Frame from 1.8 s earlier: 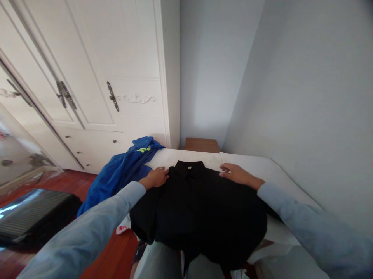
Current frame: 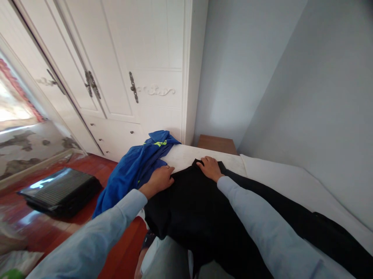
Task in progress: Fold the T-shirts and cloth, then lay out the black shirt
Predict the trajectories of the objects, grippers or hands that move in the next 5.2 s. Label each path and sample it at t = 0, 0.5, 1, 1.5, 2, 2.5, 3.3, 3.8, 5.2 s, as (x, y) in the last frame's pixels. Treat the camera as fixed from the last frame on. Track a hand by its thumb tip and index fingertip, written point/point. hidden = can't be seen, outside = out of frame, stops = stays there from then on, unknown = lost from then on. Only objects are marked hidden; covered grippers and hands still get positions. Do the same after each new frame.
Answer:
black long-sleeved shirt: (201, 212) (201, 208) (200, 202) (198, 190) (199, 188) (200, 192) (208, 197) stops
left hand: (171, 179)/(174, 172) (145, 172)/(150, 170) (132, 144)/(136, 144) (135, 146)/(137, 146) (174, 156)/(176, 151) (179, 167)/(173, 155) (226, 179)/(222, 169) (241, 189)/(232, 171) (236, 190)/(233, 173)
right hand: (198, 163)/(201, 161) (200, 160)/(204, 157) (202, 156)/(206, 153) (202, 147)/(206, 147) (200, 144)/(200, 143) (181, 160)/(180, 154) (304, 203)/(304, 199) (319, 230)/(295, 206) (359, 216)/(350, 201)

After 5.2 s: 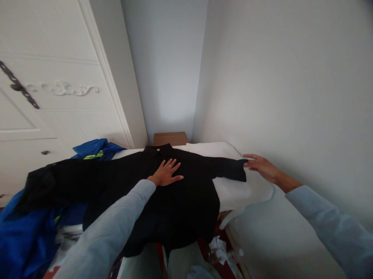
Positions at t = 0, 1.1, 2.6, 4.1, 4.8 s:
right hand: (244, 164)/(242, 156) (242, 166)/(239, 169) (232, 155)/(236, 155) (240, 174)/(238, 165) (243, 174)/(239, 167)

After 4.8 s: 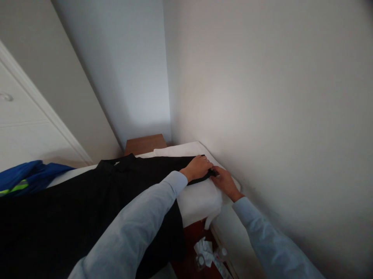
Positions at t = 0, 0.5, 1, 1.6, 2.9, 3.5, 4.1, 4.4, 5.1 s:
black long-sleeved shirt: (111, 217) (112, 215) (113, 217) (114, 215) (115, 210) (115, 210) stops
left hand: (208, 170)/(210, 169) (208, 172)/(207, 171) (208, 166)/(205, 168) (202, 162)/(200, 166) (207, 161)/(200, 161) (203, 159)/(198, 157) (201, 162)/(196, 157) (202, 161)/(196, 155) (198, 162)/(191, 155)
right hand: (212, 177)/(208, 169) (212, 173)/(212, 169) (212, 170)/(211, 170) (210, 174)/(210, 179) (212, 177)/(210, 173) (209, 167)/(210, 167) (209, 172)/(214, 166) (212, 167)/(213, 167) (207, 170)/(212, 168)

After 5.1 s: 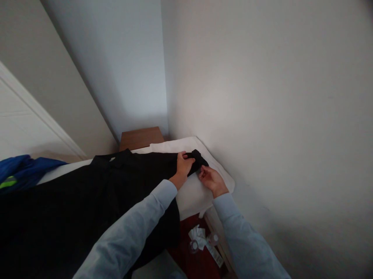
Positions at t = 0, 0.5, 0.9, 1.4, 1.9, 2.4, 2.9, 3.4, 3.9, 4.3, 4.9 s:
black long-sleeved shirt: (106, 209) (107, 209) (106, 210) (107, 211) (107, 212) (109, 213) (111, 215) stops
left hand: (193, 160)/(186, 152) (191, 158)/(193, 154) (196, 170)/(196, 158) (202, 175)/(199, 162) (201, 177)/(197, 166) stops
right hand: (201, 167)/(206, 165) (207, 166)/(208, 165) (208, 173)/(208, 165) (207, 169)/(205, 167) (197, 167)/(198, 155) (206, 150)/(204, 150) (199, 149)/(199, 150) (197, 152)/(200, 151) (199, 146)/(201, 148) (198, 144)/(199, 148) (197, 154)/(196, 150)

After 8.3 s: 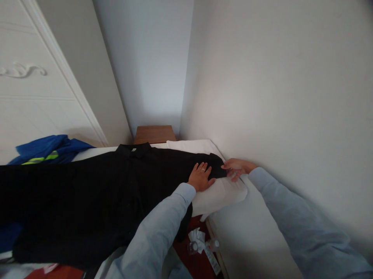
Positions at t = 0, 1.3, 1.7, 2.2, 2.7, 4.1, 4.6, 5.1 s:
black long-sleeved shirt: (129, 198) (129, 199) (132, 198) (136, 205) (115, 216) (108, 218) (106, 221) (105, 221)
left hand: (216, 179)/(211, 167) (217, 180)/(212, 169) (217, 180)/(212, 169) (207, 179)/(204, 165) (12, 192)/(6, 186) outside outside outside
right hand: (218, 168)/(223, 169) (221, 166)/(222, 167) (217, 167)/(224, 167) (222, 160)/(225, 165) (146, 168)/(147, 167) (127, 175)/(129, 175) stops

